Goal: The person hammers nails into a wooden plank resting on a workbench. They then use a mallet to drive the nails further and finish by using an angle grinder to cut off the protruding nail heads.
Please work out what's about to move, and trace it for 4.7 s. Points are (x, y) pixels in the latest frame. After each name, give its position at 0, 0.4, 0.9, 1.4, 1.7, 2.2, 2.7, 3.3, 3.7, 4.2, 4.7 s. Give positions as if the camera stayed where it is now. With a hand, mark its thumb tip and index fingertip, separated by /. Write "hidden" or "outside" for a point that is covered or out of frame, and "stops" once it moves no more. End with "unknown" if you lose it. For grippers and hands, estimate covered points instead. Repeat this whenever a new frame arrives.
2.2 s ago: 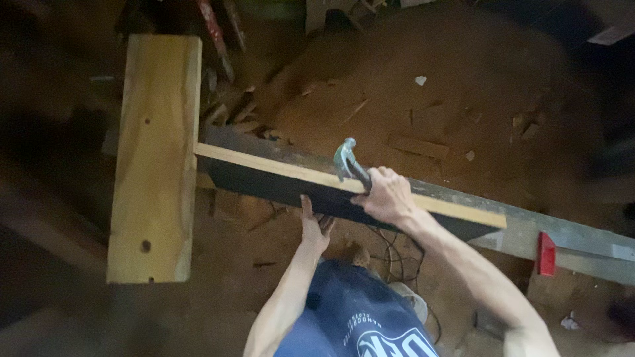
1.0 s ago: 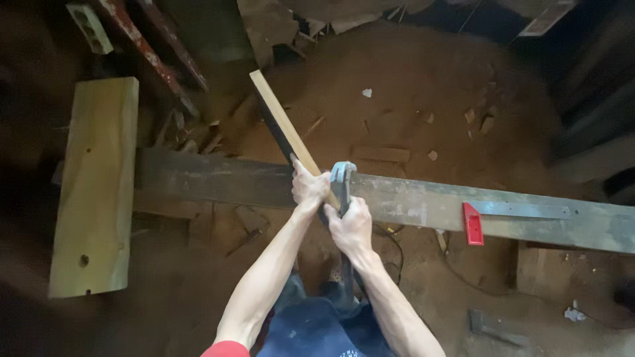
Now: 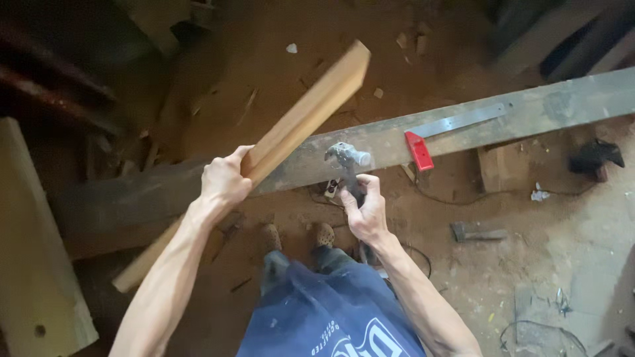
light wooden plank with a dark face: (248, 167) (261, 176) (267, 176) (268, 176) (265, 173) (263, 185) (252, 187) (265, 173) (294, 174) (305, 166) (311, 162)
claw hammer: (351, 177) (361, 171) (360, 166) (350, 168) (359, 160) (389, 170) (434, 166) (362, 165) (370, 170) (332, 163) (318, 164)
left hand: (243, 178)/(251, 144) (264, 181)/(286, 157) (296, 179)/(280, 161) (298, 177)/(282, 163) (294, 171)/(280, 163) (297, 183)/(282, 169) (282, 186)/(271, 174) (299, 180)/(285, 164) (297, 160)/(299, 159) (277, 159)/(277, 157) (268, 163)/(270, 158)
right hand: (344, 190)/(355, 178) (357, 183)/(359, 173) (357, 180)/(359, 167) (346, 180)/(353, 172) (355, 171)/(361, 168) (385, 176)/(391, 166) (420, 169)/(422, 167) (362, 180)/(371, 180) (358, 180)/(363, 182) (333, 181)/(340, 182) (317, 180)/(324, 172)

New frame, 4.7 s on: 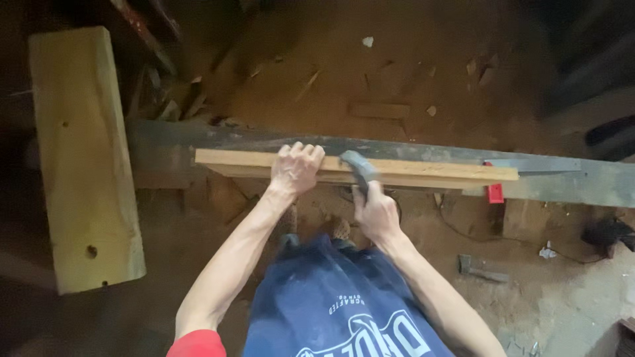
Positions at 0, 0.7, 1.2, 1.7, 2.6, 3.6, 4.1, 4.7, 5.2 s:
light wooden plank with a dark face: (352, 170) (385, 177) (390, 166) (389, 170) (394, 174) (318, 193) (263, 204) (285, 198) (320, 202)
claw hammer: (362, 175) (355, 168) (319, 168) (316, 170) (260, 161) (386, 208) (424, 205) (430, 211) (406, 197)
left hand: (310, 163)/(313, 159) (261, 158)/(267, 154) (250, 157)/(242, 145) (242, 163)/(229, 131) (246, 163)/(223, 125) (333, 203)/(326, 190) (315, 206)/(303, 190) (327, 208)/(302, 185) (349, 170)/(326, 162)
right hand: (359, 190)/(366, 183) (346, 185)/(352, 188) (317, 182)/(329, 180) (294, 175)/(299, 167) (256, 178)/(267, 174) (383, 225)/(389, 223) (426, 216)/(427, 216) (430, 226)/(427, 228) (397, 207)/(405, 207)

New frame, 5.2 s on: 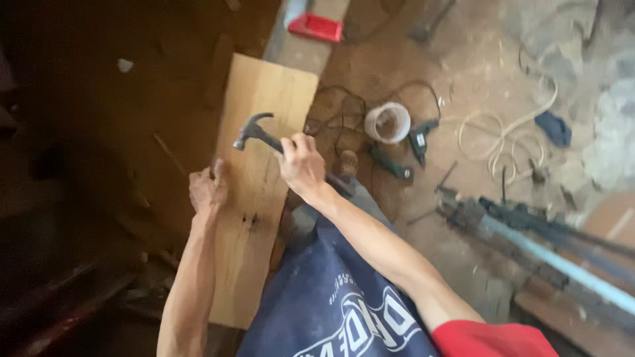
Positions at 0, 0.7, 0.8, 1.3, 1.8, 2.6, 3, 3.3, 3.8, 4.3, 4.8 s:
light wooden plank with a dark face: (253, 193) (271, 169) (271, 169) (271, 169) (271, 169) (271, 169) (271, 169) (293, 179) (296, 176) (279, 160) (272, 135)
claw hammer: (270, 141) (389, 138) (412, 136) (414, 106) (414, 106) hidden hidden hidden hidden hidden hidden
wooden marking gauge: hidden hidden hidden hidden (336, 139) (424, 168) (354, 166) (335, 100) (309, 114) (356, 111) (272, 44)
left hand: (223, 164)/(214, 170) (367, 193)/(365, 195) (374, 179)/(374, 183) (379, 147)/(382, 150) (358, 176)/(360, 179) (408, 178)/(406, 168) (338, 192)/(348, 184) (280, 179)/(248, 173) (282, 177)/(253, 176) (282, 172)/(261, 166) (270, 129)/(257, 124)
right hand: (277, 154)/(285, 144) (384, 163)/(391, 155) (406, 162)/(412, 155) (366, 151)/(367, 147) (336, 152)/(336, 147) (433, 159)/(425, 136) (363, 192)/(338, 146) (332, 120)/(332, 91) (305, 126)/(289, 103) (349, 131)/(364, 82) (275, 66)/(239, 44)

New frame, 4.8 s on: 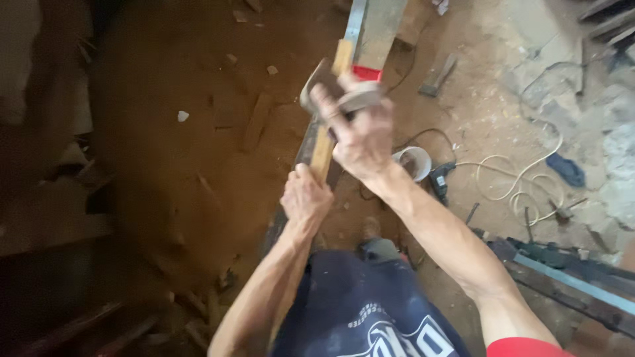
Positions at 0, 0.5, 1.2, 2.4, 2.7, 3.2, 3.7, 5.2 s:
light wooden plank with a dark face: (313, 188) (309, 177) (322, 167) (331, 158) (326, 151) (324, 148) (320, 148) (317, 160)
wooden marking gauge: (332, 94) (363, 112) (355, 121) (371, 91) (357, 113) (365, 70) (347, 114) (392, 112)
left hand: (318, 177)/(306, 176) (311, 207)/(297, 160) (334, 184)/(313, 140) (324, 193)/(316, 146) (325, 184)/(314, 139) (324, 176)/(310, 133) (329, 175)/(312, 132) (305, 204)/(301, 161)
right hand: (330, 114)/(313, 97) (382, 118)/(351, 93) (336, 125)/(359, 113) (350, 94)/(371, 91) (341, 110)/(362, 106) (346, 63)/(365, 63) (332, 111)/(353, 107) (374, 133)/(401, 89)

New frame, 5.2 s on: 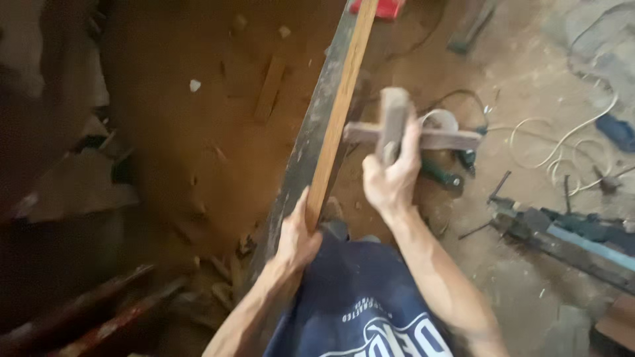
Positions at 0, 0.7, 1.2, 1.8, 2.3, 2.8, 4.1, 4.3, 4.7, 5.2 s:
light wooden plank with a dark face: (322, 174) (350, 164) (345, 169) (343, 174) (344, 171) (347, 151) (342, 168) (343, 164) (344, 155) (347, 142)
wooden marking gauge: (394, 131) (388, 129) (374, 151) (374, 132) (377, 135) (367, 158) (365, 114) (387, 142) (368, 139) (366, 154)
left hand: (315, 228)/(304, 183) (337, 218)/(330, 164) (335, 219)/(327, 167) (334, 219)/(328, 167) (340, 219)/(324, 162) (345, 224)/(325, 162) (341, 213)/(332, 147) (336, 209)/(326, 150) (348, 208)/(330, 149) (354, 203)/(335, 144)
right hand: (376, 152)/(400, 107) (370, 126)/(385, 121) (356, 147)/(376, 143) (366, 151)/(383, 119) (357, 139)/(373, 138) (349, 157)/(371, 144) (359, 138)/(351, 120) (369, 156)/(399, 131) (351, 151)/(380, 137) (349, 137)/(379, 118)

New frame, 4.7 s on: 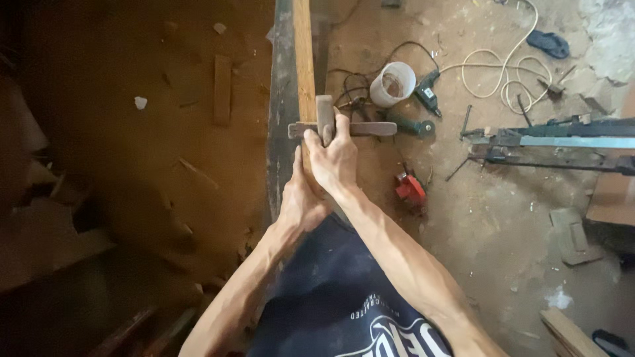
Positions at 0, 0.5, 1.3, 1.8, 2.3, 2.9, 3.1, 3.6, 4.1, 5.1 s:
light wooden plank with a dark face: (310, 149) (308, 135) (311, 141) (248, 174) (273, 220) (286, 187) (286, 187) hidden hidden hidden
wooden marking gauge: (326, 126) (329, 138) (315, 95) (261, 152) (360, 171) (375, 149) (363, 160) (346, 158) (339, 153) (339, 153)
small white plastic bucket: (393, 84) (393, 84) (393, 84) (393, 84) (393, 84) (393, 84) (393, 84) (393, 84) (373, 140) (376, 117)
left hand: (332, 197)/(294, 149) (335, 190)/(297, 141) (333, 195)/(295, 157) (278, 223)/(242, 194) (257, 263)/(243, 254) (331, 197)/(333, 199) (381, 178)/(374, 177) (368, 198)/(363, 199) (369, 208)/(365, 209) (367, 211)/(364, 212)
right hand: (314, 141)/(336, 120) (305, 127)/(326, 99) (302, 108)/(319, 86) (248, 171)/(264, 143) (346, 180)/(359, 165) (373, 167)/(373, 151) (361, 173)/(360, 164) (347, 166)/(353, 160) (380, 149)/(381, 150) (360, 186)/(361, 182)

